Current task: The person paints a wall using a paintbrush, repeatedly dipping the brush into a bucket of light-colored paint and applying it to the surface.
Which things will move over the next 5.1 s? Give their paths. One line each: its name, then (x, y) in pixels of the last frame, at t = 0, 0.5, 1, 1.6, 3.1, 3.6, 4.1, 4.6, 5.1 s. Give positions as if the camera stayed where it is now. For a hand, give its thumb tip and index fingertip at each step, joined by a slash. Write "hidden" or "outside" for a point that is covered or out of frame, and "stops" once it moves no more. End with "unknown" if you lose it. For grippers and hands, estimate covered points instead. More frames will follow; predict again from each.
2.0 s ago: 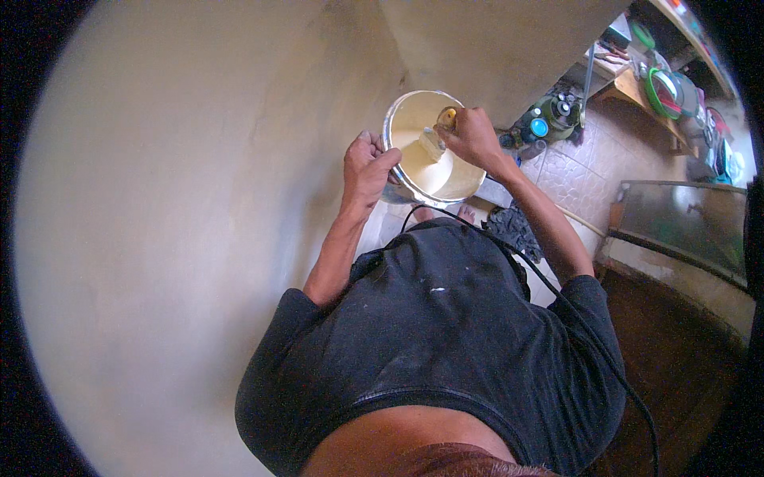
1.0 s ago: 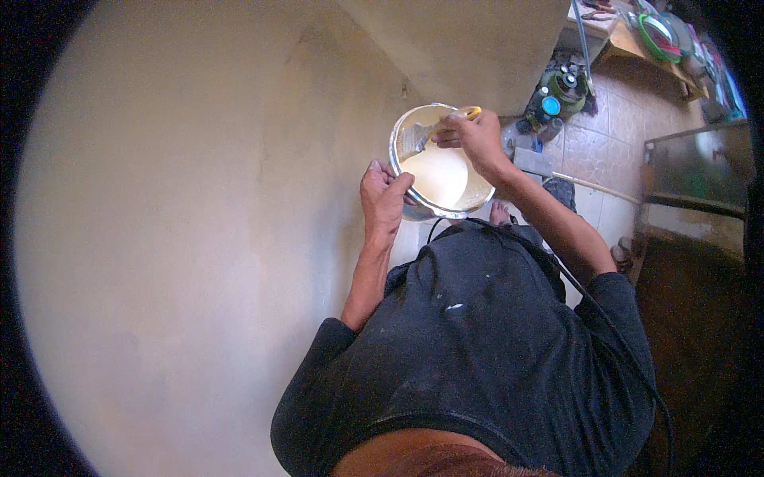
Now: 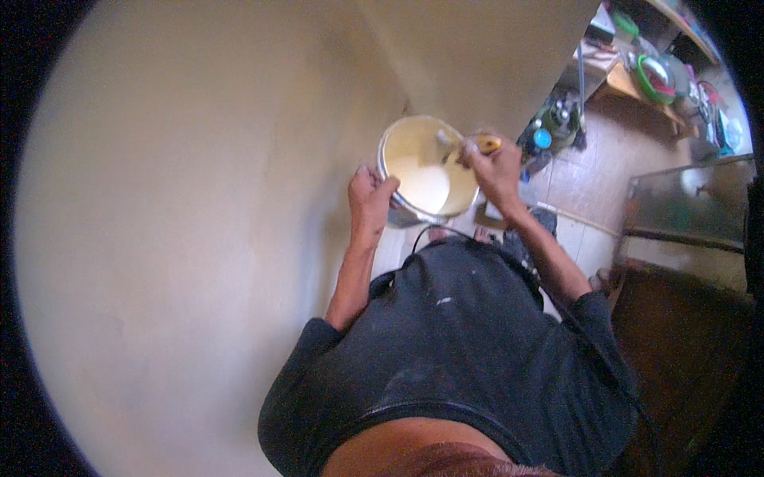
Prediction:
paint bucket: (429, 171) (431, 175) (435, 175) (423, 174) (422, 169) (415, 173) (420, 174) (416, 179) (411, 177)
yellow-handled paintbrush: (463, 144) (434, 157) (434, 148) (429, 153) (426, 138) (438, 124) (436, 105) outside outside
left hand: (395, 180)/(383, 183) (404, 181)/(394, 184) (407, 179)/(392, 180) (400, 177)/(388, 180) (393, 182)/(384, 185) (389, 184)/(381, 185) (392, 184)/(381, 187) (389, 192)/(379, 193) (386, 192)/(376, 193)
right hand: (465, 149)/(466, 149) (449, 148)/(445, 148) (451, 157)/(440, 144) (448, 139)/(442, 144) (443, 131)/(440, 131) (453, 133)/(449, 124) (461, 100)/(455, 97) outside outside

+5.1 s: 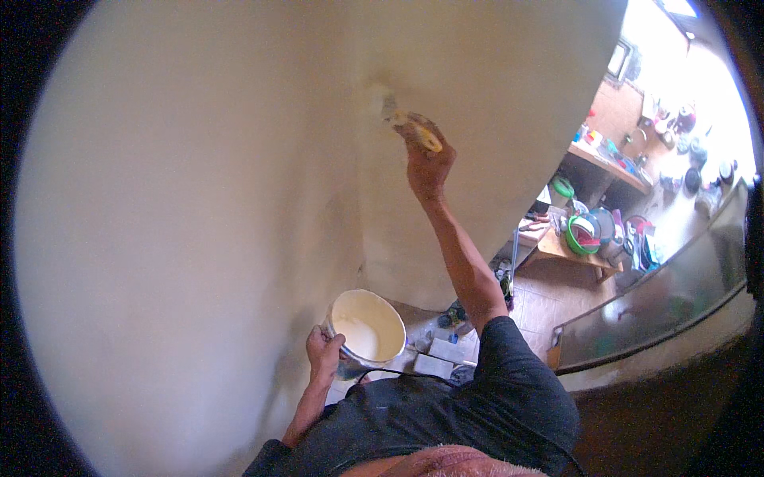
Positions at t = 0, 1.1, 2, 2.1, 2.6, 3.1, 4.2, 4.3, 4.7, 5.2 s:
yellow-handled paintbrush: (403, 119) (490, 101) (563, 110) (519, 95) (557, 129) (389, 85) (388, 304) (383, 306) (381, 306) (371, 296)
left hand: (341, 337)/(331, 337) (344, 335)/(335, 335) (342, 333)/(334, 332) (341, 334)/(332, 333) (344, 336)/(335, 336) (337, 339)/(329, 338) (341, 322)/(335, 319) stops
right hand: (406, 128)/(410, 118) (479, 106)/(488, 102) (549, 113)/(558, 105) (515, 99)/(521, 92) (549, 126)/(558, 122) (391, 96)/(397, 84) (388, 301)/(395, 300) (382, 304)/(392, 302) (380, 305)/(390, 304) (383, 289)/(378, 290)

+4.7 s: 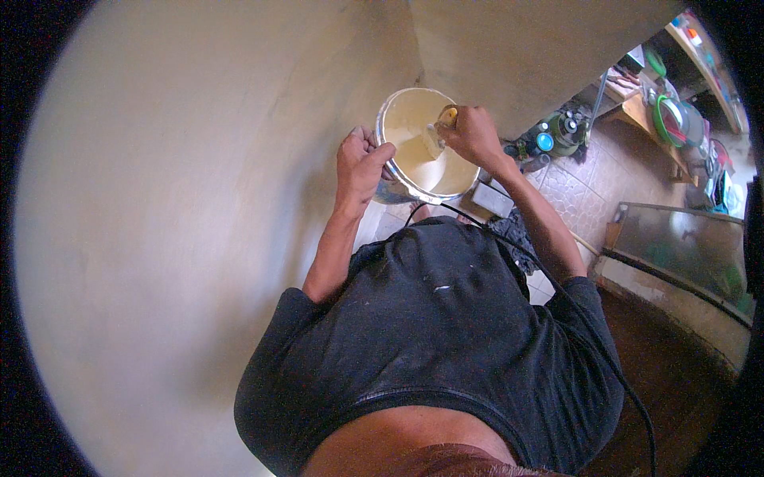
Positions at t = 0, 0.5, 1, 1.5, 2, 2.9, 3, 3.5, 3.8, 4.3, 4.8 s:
yellow-handled paintbrush: (441, 129) (429, 117) (444, 114) (431, 129) (439, 130) (433, 124) (443, 122) (458, 122) (438, 118) (489, 41) outside
right hand: (439, 128)/(452, 127) (444, 109)/(437, 110) (457, 131)/(453, 116) (447, 120)/(437, 121) (447, 140)/(441, 128) (451, 120)/(442, 122) (455, 128)/(451, 122) (463, 127)/(461, 124) (454, 117)/(448, 115) (497, 56)/(499, 46) outside

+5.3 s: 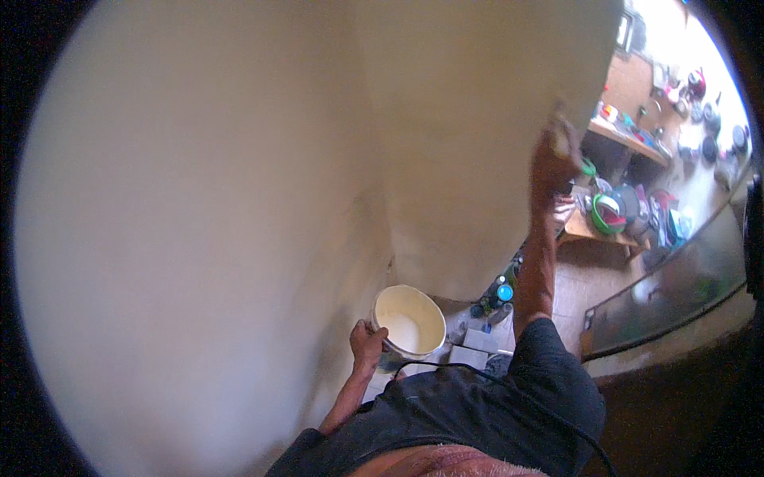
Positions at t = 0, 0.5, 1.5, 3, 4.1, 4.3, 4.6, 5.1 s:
yellow-handled paintbrush: (560, 126) (511, 106) (382, 94) (424, 305) (436, 291) (415, 303) (414, 300) (419, 291)
right hand: (542, 125)/(550, 120) (506, 109)/(512, 102) (385, 104)/(392, 93) (424, 305)/(430, 302) (435, 299)/(433, 290) (426, 298)/(421, 298) (424, 299)/(415, 299) (428, 300)/(422, 289)

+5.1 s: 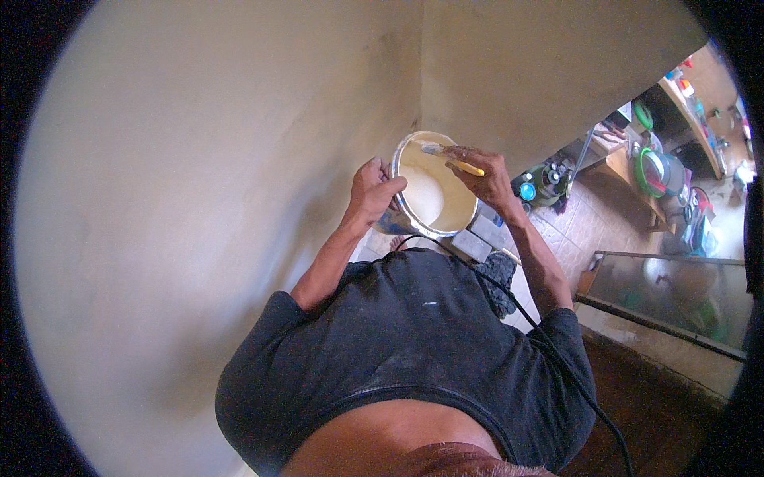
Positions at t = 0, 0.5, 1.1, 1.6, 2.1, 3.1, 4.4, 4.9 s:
paint bucket: (432, 186) (428, 183) (430, 185) (430, 185) (430, 178) (414, 186) (421, 189) (423, 189)
yellow-handled paintbrush: (446, 156) (443, 170) (458, 162) (445, 155) (444, 166) outside (627, 50) (585, 18)
left hand: (403, 183)/(394, 180) (402, 181)/(392, 179) (399, 182)/(390, 179) (400, 180)/(390, 179) (402, 174)/(389, 172) (391, 189)/(380, 189) stops
right hand: (455, 170)/(451, 155) (456, 168)/(451, 167) (456, 171)/(457, 167) (451, 168)/(448, 156) (457, 163)/(450, 161) outside (625, 46)/(631, 48) (576, 16)/(587, 15)

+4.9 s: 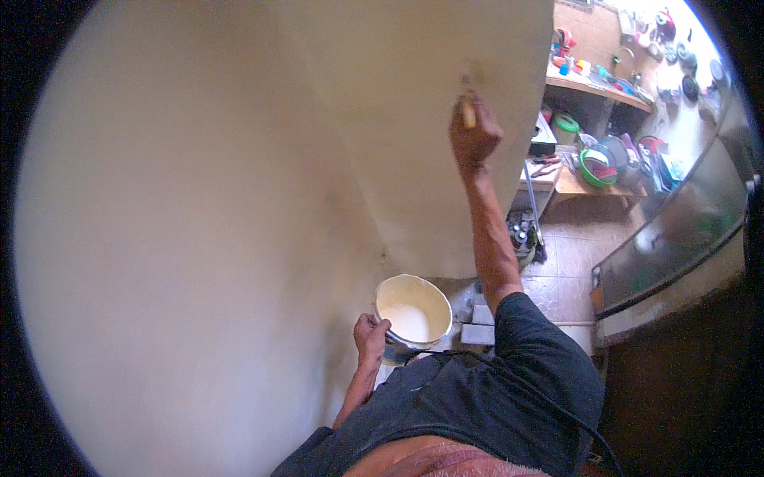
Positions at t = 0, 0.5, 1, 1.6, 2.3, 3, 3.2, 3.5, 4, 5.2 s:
yellow-handled paintbrush: (468, 99) (426, 97) (546, 160) (419, 283) (410, 275) (429, 269) (442, 269) (410, 284) (432, 263) (381, 132)
right hand: (461, 102)/(468, 95) (423, 104)/(428, 98) (556, 176)/(557, 170) (418, 286)/(429, 281) (417, 269)/(416, 271) (434, 276)/(431, 267) (443, 273)/(442, 270) (424, 276)/(418, 279) (442, 266)/(439, 259) (381, 142)/(382, 131)

